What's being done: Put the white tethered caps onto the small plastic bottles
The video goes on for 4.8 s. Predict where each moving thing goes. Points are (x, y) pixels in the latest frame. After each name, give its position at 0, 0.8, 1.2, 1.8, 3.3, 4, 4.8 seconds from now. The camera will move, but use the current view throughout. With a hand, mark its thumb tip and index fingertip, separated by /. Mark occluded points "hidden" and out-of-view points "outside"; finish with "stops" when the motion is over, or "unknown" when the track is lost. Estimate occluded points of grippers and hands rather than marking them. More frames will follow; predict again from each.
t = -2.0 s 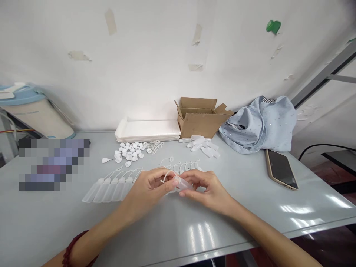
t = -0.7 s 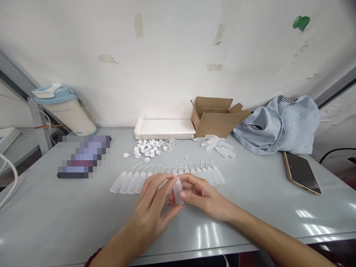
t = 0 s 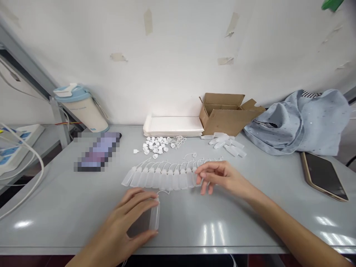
small translucent plastic bottle: (155, 216) (143, 213) (139, 216) (139, 219) stops
small translucent plastic bottle: hidden hidden hidden hidden (219, 146) (195, 178) (193, 176)
white tethered cap: (162, 192) (153, 192) (153, 192) (154, 193) (154, 193) hidden hidden
white tethered cap: hidden hidden hidden hidden (168, 157) (183, 169) (184, 168)
left hand: (152, 225)/(158, 203) (137, 220)/(150, 202) (135, 222)/(150, 201) (157, 179)/(162, 167) (168, 158)/(167, 161) (183, 170)/(182, 172) (184, 174)/(189, 177)
right hand: (198, 178)/(193, 180) (208, 159)/(206, 163) (211, 156)/(208, 159) (222, 144)/(218, 146) (226, 149)/(215, 147) (199, 185)/(191, 174) (196, 184)/(189, 170)

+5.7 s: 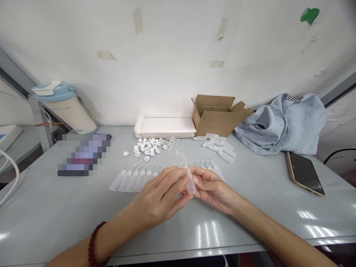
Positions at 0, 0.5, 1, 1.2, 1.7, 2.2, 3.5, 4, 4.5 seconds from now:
small translucent plastic bottle: (190, 184) (192, 190) (157, 215) (138, 230) (136, 222) (136, 222) stops
small translucent plastic bottle: hidden hidden hidden hidden hidden hidden (218, 150) (214, 149) (193, 173)
white tethered cap: (183, 158) (190, 159) (164, 193) (152, 198) (150, 197) (150, 197) (151, 196) (151, 196) hidden
white tethered cap: hidden hidden hidden hidden hidden hidden (167, 146) (171, 159) (173, 165)
left hand: (186, 191)/(191, 180) (186, 195)/(195, 179) (150, 222)/(164, 200) (127, 239)/(146, 215) (123, 230)/(147, 211) (133, 230)/(150, 206) (164, 150)/(164, 153) (167, 160)/(167, 165) (171, 165)/(174, 169)
right hand: (192, 179)/(181, 171) (189, 187)/(176, 183) (190, 204)/(178, 191) (192, 187)/(184, 182) (194, 178)/(189, 176) (197, 172)/(192, 172) (218, 151)/(213, 147) (219, 151)/(212, 147) (196, 178)/(191, 164)

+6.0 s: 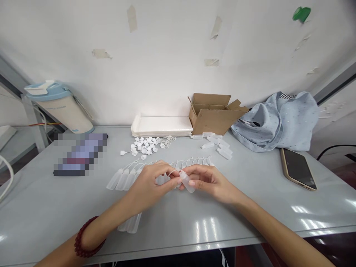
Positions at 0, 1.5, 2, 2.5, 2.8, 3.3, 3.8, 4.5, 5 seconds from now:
small translucent plastic bottle: (187, 182) (183, 178) (182, 186) (146, 228) (142, 221) (141, 222) (145, 222) stops
white tethered cap: (180, 173) (185, 162) (185, 169) (156, 195) stops
left hand: (181, 178)/(182, 184) (181, 182)/(186, 169) (179, 195)/(186, 178) (136, 234)/(155, 213) (136, 225)/(152, 212) (133, 226)/(153, 212) (138, 233)/(155, 210) (165, 139)/(171, 141) (168, 135)/(168, 137)
right hand: (189, 183)/(179, 175) (186, 182)/(178, 168) (188, 184)/(176, 174) (194, 165)/(189, 165) (195, 164)/(189, 165) (197, 162)/(191, 163) (201, 154)/(198, 155) (211, 147)/(202, 144) (210, 149)/(203, 144)

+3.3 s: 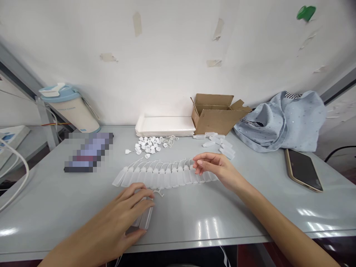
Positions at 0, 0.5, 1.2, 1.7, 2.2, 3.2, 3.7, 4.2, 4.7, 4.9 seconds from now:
small translucent plastic bottle: hidden hidden (209, 144) (210, 145) (211, 144) (189, 173) (189, 174) (190, 168) (191, 183) (189, 186)
white tethered cap: hidden hidden (174, 138) (171, 135) (165, 132) (178, 157) (178, 159) (183, 163) (192, 158) (188, 156)
left hand: (137, 221)/(156, 209) (142, 227)/(158, 207) (168, 139)/(174, 140) (171, 134)/(171, 136) (171, 132)/(166, 137) (183, 165)/(184, 167) (187, 172)/(187, 171) (181, 169)/(184, 167) (192, 191)/(197, 178) (189, 192)/(195, 176)
right hand: (199, 160)/(194, 162) (203, 153)/(200, 154) (213, 147)/(205, 144) (213, 149)/(205, 144) (212, 147)/(205, 142) (191, 181)/(184, 167) (191, 181)/(184, 166) (191, 174)/(189, 166) (188, 186)/(193, 174) (189, 184)/(192, 174)

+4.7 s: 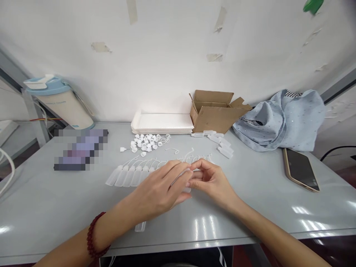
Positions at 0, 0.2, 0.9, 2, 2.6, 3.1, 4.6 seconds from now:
small translucent plastic bottle: (187, 183) (186, 186) (152, 225) stops
small translucent plastic bottle: hidden hidden hidden hidden hidden (225, 150) (186, 176)
white tethered cap: (189, 156) (185, 155) (161, 191) (159, 191) (159, 191) (159, 191) hidden
white tethered cap: (172, 151) (172, 151) (172, 151) (172, 151) (180, 148) (175, 156) (181, 168)
left hand: (189, 191)/(195, 178) (186, 193)/(193, 176) (146, 231)/(161, 209) (151, 203)/(157, 186) (178, 150)/(179, 151) (173, 156)/(174, 160) (178, 171)/(185, 171)
right hand: (184, 186)/(190, 174) (186, 184)/(190, 174) (207, 147)/(205, 159) (213, 142)/(212, 149) (222, 144)/(218, 141) (224, 153)/(222, 149) (187, 181)/(183, 169)

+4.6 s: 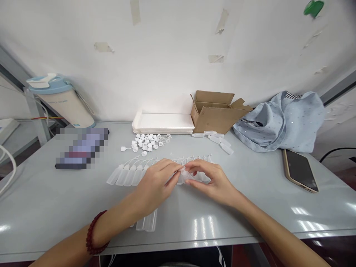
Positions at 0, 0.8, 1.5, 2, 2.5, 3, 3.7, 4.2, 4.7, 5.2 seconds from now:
small translucent plastic bottle: (187, 176) (190, 171) (194, 172) (191, 178) (190, 176) (170, 219) (160, 216) stops
white tethered cap: (182, 168) (186, 162) (186, 155) (192, 151) (192, 153) (174, 190) (168, 189) stops
left hand: (178, 171)/(186, 170) (181, 177)/(192, 168) (181, 177)/(196, 168) (186, 183)/(194, 167) (185, 181)/(194, 168) (165, 228)/(173, 208) (155, 223)/(167, 209) (154, 225)/(168, 208) (165, 151)/(167, 147) (169, 135)/(169, 142)
right hand: (187, 181)/(184, 168) (190, 174)/(188, 166) (196, 168)/(187, 163) (194, 169)/(183, 165) (192, 174)/(182, 163) (199, 164)/(197, 173) (201, 158)/(198, 166) (202, 155)/(199, 162) (216, 141)/(213, 143) (221, 144)/(217, 139)

